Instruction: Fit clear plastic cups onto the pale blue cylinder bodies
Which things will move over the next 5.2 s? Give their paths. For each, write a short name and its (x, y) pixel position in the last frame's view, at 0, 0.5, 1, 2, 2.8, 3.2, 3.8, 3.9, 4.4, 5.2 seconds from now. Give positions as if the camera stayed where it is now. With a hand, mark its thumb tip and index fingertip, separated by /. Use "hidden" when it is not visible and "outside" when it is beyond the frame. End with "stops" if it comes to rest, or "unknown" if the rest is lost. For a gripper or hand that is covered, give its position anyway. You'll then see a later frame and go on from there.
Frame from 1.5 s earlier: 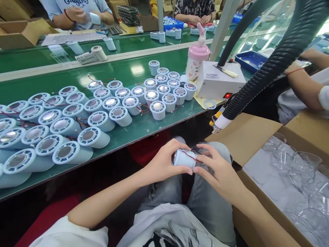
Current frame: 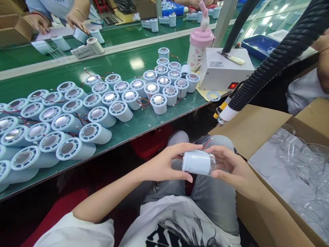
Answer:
pale blue cylinder body: (196, 163) (201, 153) (207, 134) (207, 157) (207, 161) (206, 160) (204, 162) (205, 163) (210, 170) (203, 173)
clear plastic cup: (202, 163) (206, 155) (211, 138) (229, 162) (230, 165) (231, 166) (229, 167) (229, 167) (216, 171) (209, 175)
left hand: (195, 185)/(204, 147) (199, 171)/(203, 135) (211, 140)/(210, 122) (205, 172)/(218, 160) (206, 176)/(221, 170) (204, 175)/(216, 178) (204, 180)/(216, 175) (205, 181)/(218, 165) (204, 192)/(220, 155) (200, 202)/(211, 153)
right hand: (209, 171)/(206, 153) (216, 153)/(210, 147) (224, 136)/(210, 134) (238, 152)/(219, 153) (241, 157)/(222, 154) (242, 158)/(223, 155) (240, 159)/(221, 156) (239, 159)/(222, 155) (218, 183)/(212, 155) (211, 192)/(213, 167)

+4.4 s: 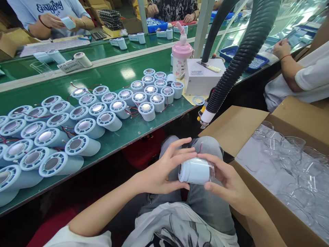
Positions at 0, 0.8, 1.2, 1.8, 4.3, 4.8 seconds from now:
pale blue cylinder body: (195, 171) (190, 175) (191, 177) (191, 179) hidden hidden
clear plastic cup: (200, 172) (195, 176) (196, 178) (196, 180) hidden hidden
pale blue cylinder body: (109, 121) (109, 121) (109, 121) (109, 121) (109, 121) (110, 141)
left hand: (191, 194)/(200, 156) (187, 204)/(195, 155) (187, 205)/(197, 159) (185, 204)/(196, 161) (116, 99)/(101, 102) (126, 138)/(113, 135)
right hand: (203, 183)/(198, 157) (199, 193)/(199, 168) (202, 189)/(199, 165) (201, 164)/(200, 176) unknown

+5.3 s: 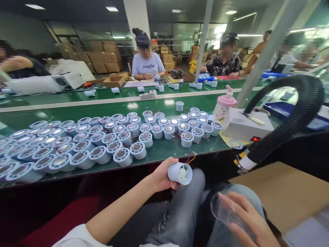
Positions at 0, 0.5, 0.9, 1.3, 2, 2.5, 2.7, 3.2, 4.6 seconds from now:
pale blue cylinder body: (180, 173) (201, 215) (208, 221) (226, 212) (243, 213) (233, 211) (230, 209) (227, 212) hidden
clear plastic cup: hidden (222, 215) (218, 228) (233, 217) (250, 216) (240, 214) (237, 212) (233, 215) hidden
left hand: (181, 160)/(186, 173) (209, 221)/(211, 212) outside/(219, 208) (232, 230)/(227, 193) (244, 241)/(248, 193) (229, 235)/(239, 192) (226, 234)/(237, 190) (227, 235)/(232, 194) unknown

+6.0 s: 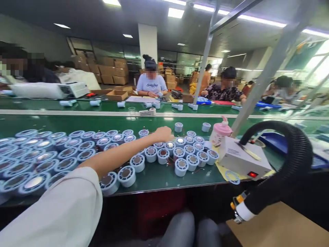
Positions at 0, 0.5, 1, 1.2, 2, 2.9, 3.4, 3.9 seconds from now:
pale blue cylinder body: (163, 156) (162, 169) (158, 210) outside outside outside outside outside
left hand: (176, 135)/(173, 134) (163, 179)/(166, 165) (168, 186)/(172, 210) (190, 222)/outside outside/(209, 239) outside/(217, 239) outside/(222, 245) outside/(221, 233)

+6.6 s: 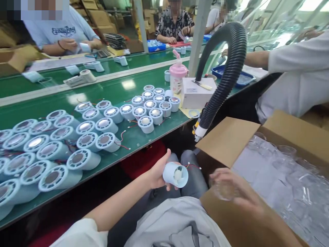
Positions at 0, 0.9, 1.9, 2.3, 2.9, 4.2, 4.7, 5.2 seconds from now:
pale blue cylinder body: (175, 174) (177, 175) (182, 181) (183, 183) (185, 183) (55, 160) outside outside
clear plastic cup: (224, 187) (184, 177) (186, 181) (188, 183) (189, 184) (54, 157) outside outside
left hand: (171, 149)/(183, 170) (182, 197)/(183, 166) (180, 203)/(184, 164) (180, 206)/(186, 166) (181, 206)/(186, 167) (63, 166)/(54, 155) (26, 163)/outside (113, 159)/(110, 147)
right hand: (235, 200)/(217, 183) (189, 175)/(189, 186) (191, 193)/(187, 172) (191, 186)/(189, 172) (192, 167)/(189, 179) unknown

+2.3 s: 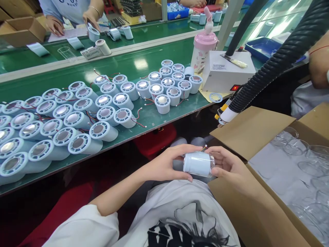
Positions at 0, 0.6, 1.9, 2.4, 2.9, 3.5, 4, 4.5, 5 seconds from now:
pale blue cylinder body: (197, 164) (199, 165) (75, 126) (15, 132) (16, 126) stops
clear plastic cup: (202, 165) (204, 166) (73, 122) (17, 133) (21, 127) stops
pale blue cylinder body: hidden hidden (118, 124) (118, 124) (119, 127) (167, 154) (176, 153) (180, 160) (181, 162)
clear plastic cup: hidden hidden hidden hidden (199, 162) (185, 152) (181, 154) (184, 161) (186, 162)
left hand: (194, 184)/(203, 149) (195, 185)/(204, 150) (82, 130)/(73, 120) (50, 125)/outside (128, 132)/(125, 120) (175, 159)/(175, 149) (179, 166)/(180, 142) (180, 181)/(184, 146) (180, 184)/(186, 147)
right hand: (208, 168)/(204, 154) (211, 150)/(203, 162) unknown

